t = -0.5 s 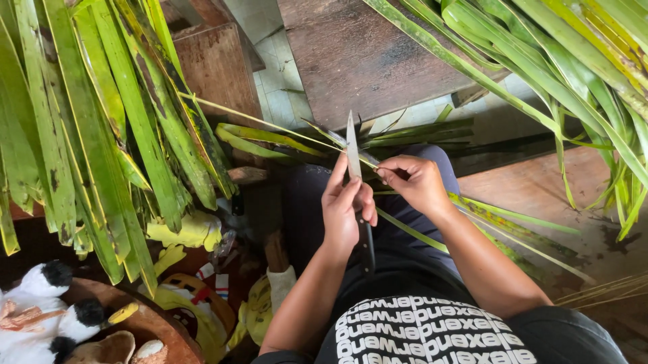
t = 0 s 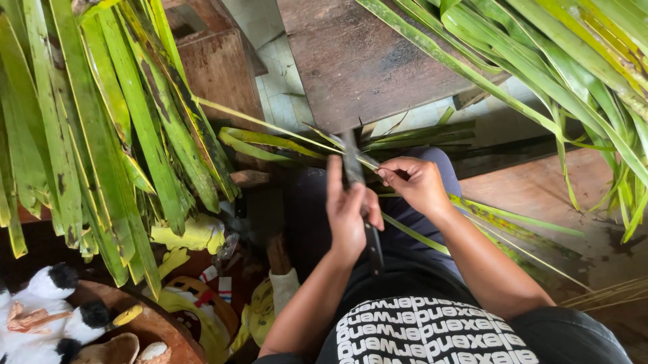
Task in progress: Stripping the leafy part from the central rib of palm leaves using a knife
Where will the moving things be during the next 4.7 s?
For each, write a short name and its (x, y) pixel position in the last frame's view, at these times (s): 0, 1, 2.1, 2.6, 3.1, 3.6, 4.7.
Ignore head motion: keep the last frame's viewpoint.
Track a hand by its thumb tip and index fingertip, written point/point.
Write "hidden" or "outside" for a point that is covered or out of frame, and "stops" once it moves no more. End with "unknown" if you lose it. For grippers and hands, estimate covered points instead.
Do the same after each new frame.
black-handled knife: (358, 192) (379, 201) (330, 188) (355, 188) (377, 200) (373, 199) (380, 203)
thin palm leaf rib: (383, 172) (393, 177) (398, 184) (383, 174) (384, 171) (391, 179) (377, 168)
left hand: (356, 184)/(331, 156) (380, 196)/(371, 161) (327, 175)/(307, 152) (356, 184)/(340, 154) (378, 194)/(368, 160) (372, 190)/(361, 159) (380, 194)/(370, 159)

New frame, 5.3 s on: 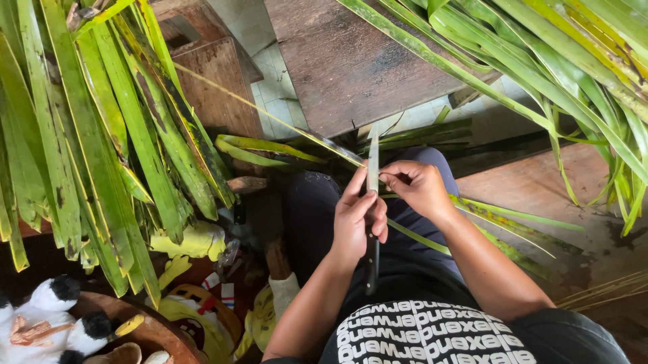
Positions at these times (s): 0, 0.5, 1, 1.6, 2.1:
black-handled knife: (372, 202) (360, 195) (367, 200) (375, 204) (385, 200)
thin palm leaf rib: (371, 169) (373, 169) (357, 161) (345, 151) (367, 158)
left hand: (373, 193)/(366, 161) (360, 191)/(337, 160) (370, 194)/(363, 162) (373, 194)/(366, 161) (389, 190)/(383, 160)

